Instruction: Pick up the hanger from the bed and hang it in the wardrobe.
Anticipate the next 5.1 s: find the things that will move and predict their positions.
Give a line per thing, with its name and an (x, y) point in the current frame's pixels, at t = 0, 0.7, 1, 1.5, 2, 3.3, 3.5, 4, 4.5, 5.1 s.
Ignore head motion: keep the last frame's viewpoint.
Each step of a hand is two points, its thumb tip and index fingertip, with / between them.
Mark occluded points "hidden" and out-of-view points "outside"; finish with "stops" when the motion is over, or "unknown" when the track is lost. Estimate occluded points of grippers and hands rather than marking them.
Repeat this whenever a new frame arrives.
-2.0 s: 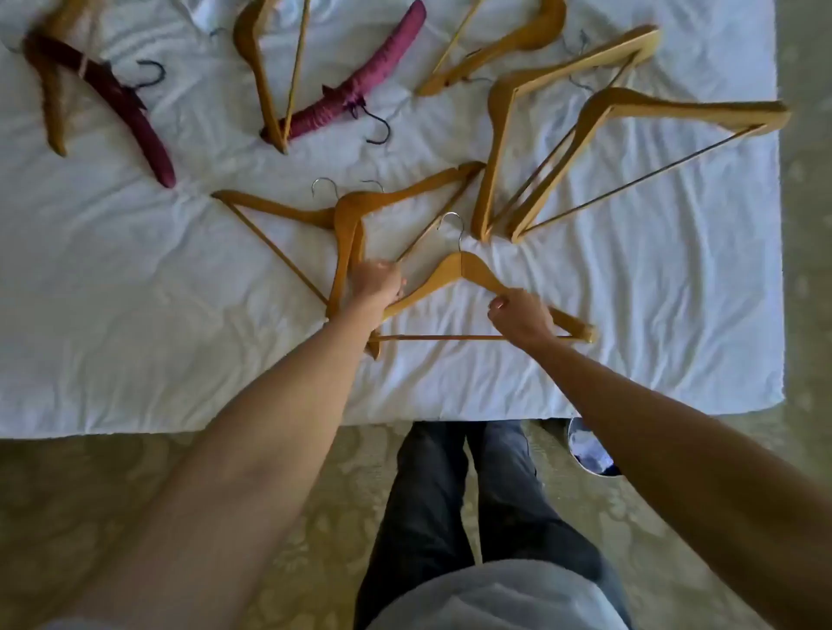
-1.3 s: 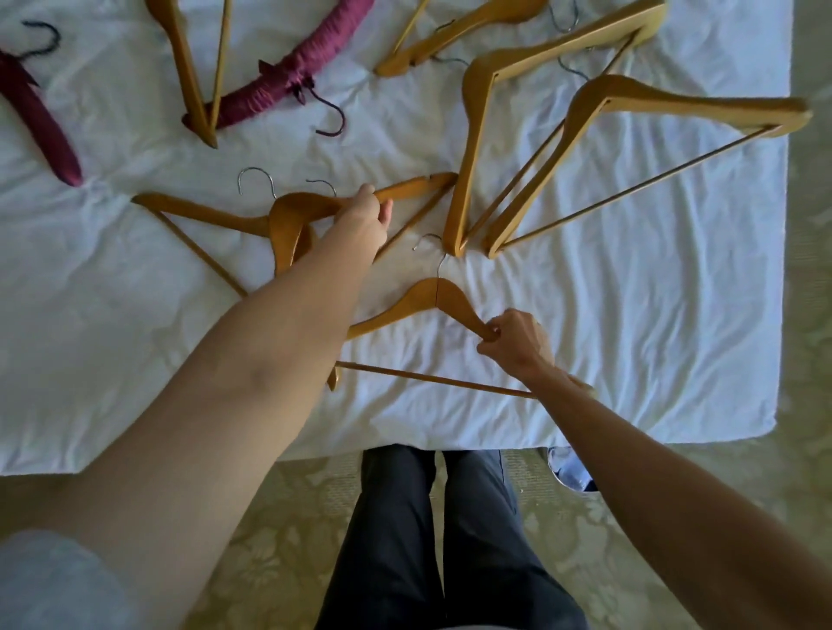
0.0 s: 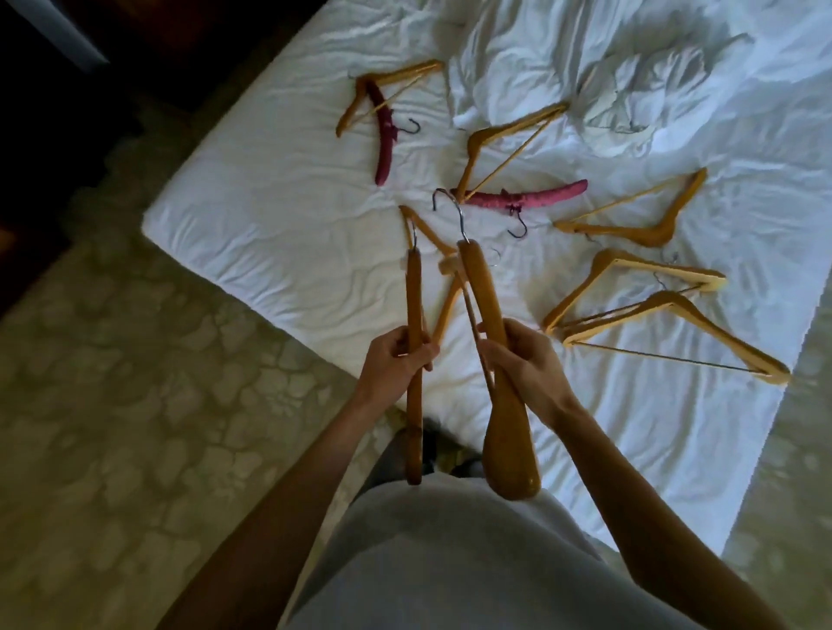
wide-shouldered wooden hanger: (486, 305) (51, 362) outside outside outside outside outside outside outside outside
slim notched wooden hanger: (415, 318) (24, 405) outside outside outside outside outside outside outside outside
left hand: (435, 345)/(432, 349) (68, 409)/(67, 406) outside outside outside outside outside outside outside outside
right hand: (478, 341)/(475, 333) (53, 387)/(58, 385) outside outside outside outside outside outside outside outside

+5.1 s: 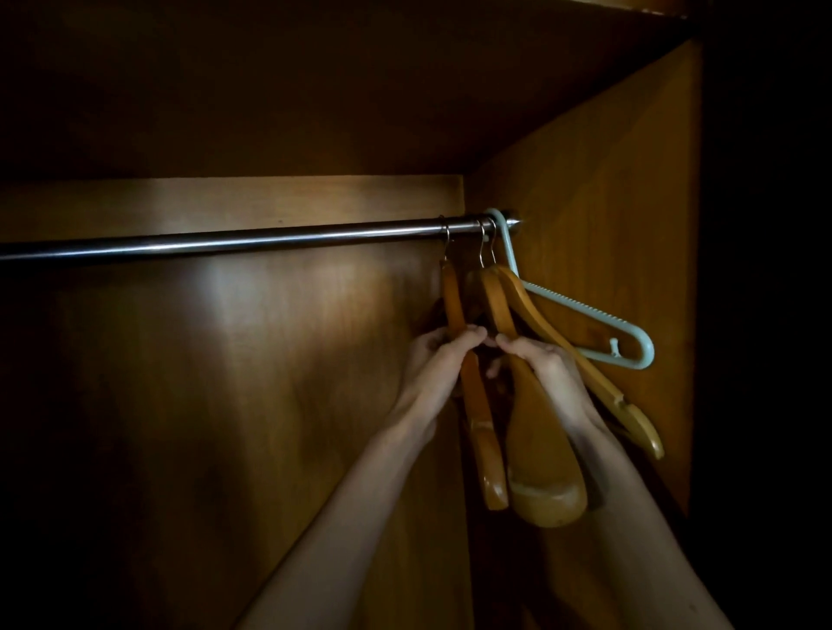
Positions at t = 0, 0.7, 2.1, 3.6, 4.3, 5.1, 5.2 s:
wide-shouldered wooden hanger: (503, 322) (529, 386) hidden hidden hidden hidden hidden
slim notched wooden hanger: (455, 318) (469, 373) hidden hidden hidden hidden hidden
left hand: (483, 327)/(493, 343) outside unknown
right hand: (505, 333)/(486, 358) (532, 604)/outside unknown

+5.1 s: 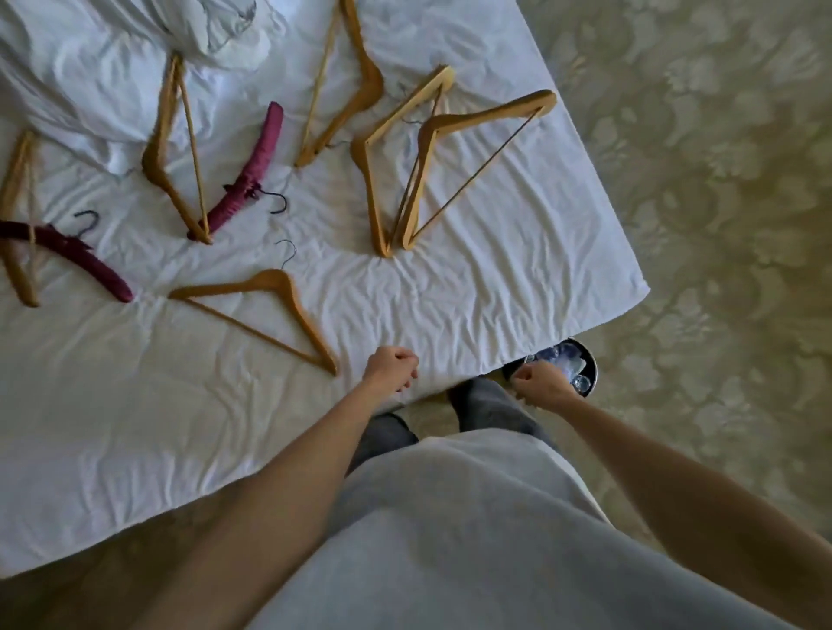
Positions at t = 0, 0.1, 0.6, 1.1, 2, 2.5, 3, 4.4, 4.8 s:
wide-shouldered wooden hanger: (364, 148) (364, 148) (364, 148) (362, 148) (354, 220) (319, 293) (239, 454) outside outside
wide-shouldered wooden hanger: (435, 130) (435, 130) (435, 130) (443, 153) (480, 217) (414, 241) (293, 317) outside outside
left hand: (410, 358)/(416, 364) (412, 348)/(419, 354) (383, 236)/(390, 243) (381, 177)/(368, 190) (382, 250)/(378, 265) (350, 303)/(357, 324) (282, 452)/(302, 456) outside outside
right hand: (522, 390)/(521, 399) (514, 352)/(511, 358) (455, 202)/(452, 210) (407, 183)/(431, 176) (456, 250)/(468, 249) (397, 292)/(416, 303) (324, 420)/(350, 418) outside outside

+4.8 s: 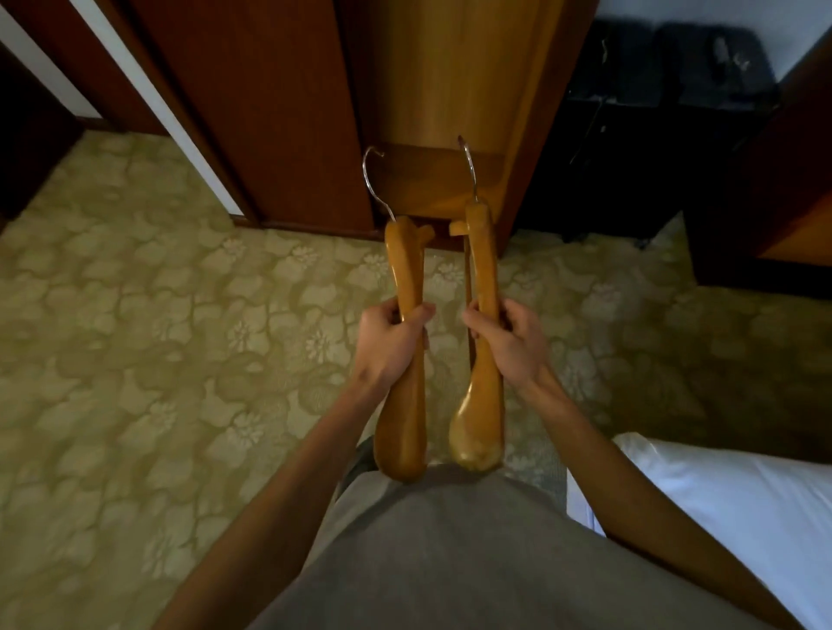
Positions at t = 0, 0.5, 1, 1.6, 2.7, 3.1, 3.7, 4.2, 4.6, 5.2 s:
wide-shouldered wooden hanger: (408, 279) (368, 91) outside outside outside outside outside outside outside outside
wide-shouldered wooden hanger: (485, 266) (422, 71) outside outside outside outside outside outside outside outside
left hand: (427, 304)/(429, 324) (375, 92)/(375, 111) outside outside outside outside outside outside outside outside
right hand: (463, 308)/(466, 317) (399, 89)/(400, 95) outside outside outside outside outside outside outside outside

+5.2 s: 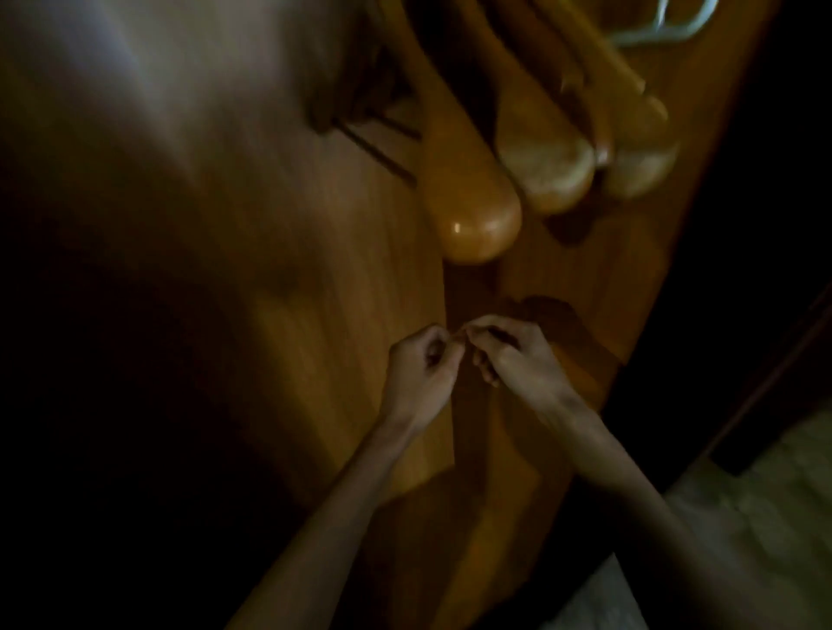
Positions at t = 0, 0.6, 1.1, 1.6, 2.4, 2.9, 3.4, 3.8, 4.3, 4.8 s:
left hand: (459, 340)/(457, 364) outside outside outside unknown
right hand: (476, 333)/(460, 346) outside outside outside unknown

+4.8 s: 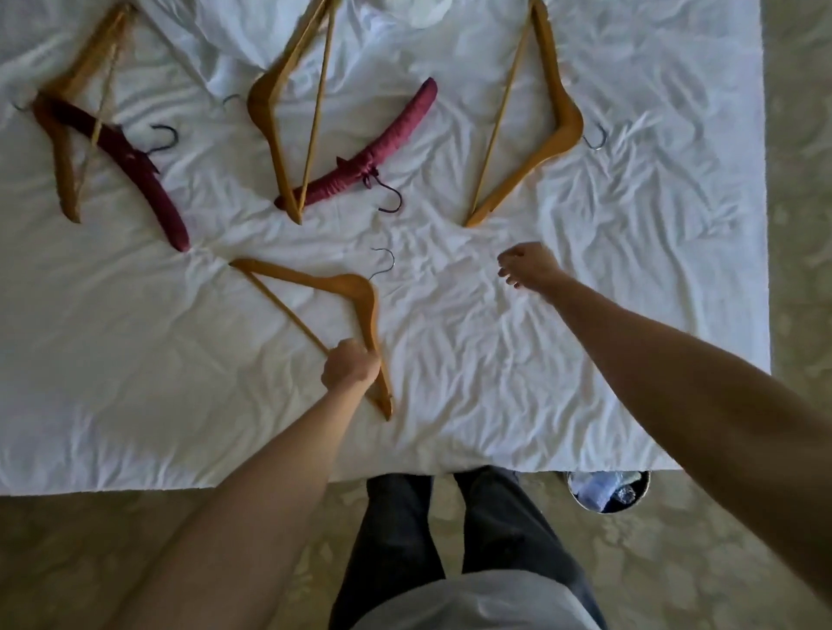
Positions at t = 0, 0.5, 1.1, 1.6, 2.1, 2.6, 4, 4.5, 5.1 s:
slim notched wooden hanger: (359, 290) (357, 290) (320, 336) (242, 532) outside outside outside outside hidden
slim wooden hanger: (566, 130) (572, 130) (482, 235) (288, 384) outside outside outside outside hidden
left hand: (370, 350)/(368, 356) (376, 323)/(356, 328) (347, 357)/(347, 370) (270, 533)/(296, 547) outside outside outside outside unknown
right hand: (506, 264)/(501, 270) (494, 177)/(513, 183) (444, 346)/(449, 335) (333, 533)/(328, 528) outside outside outside outside unknown

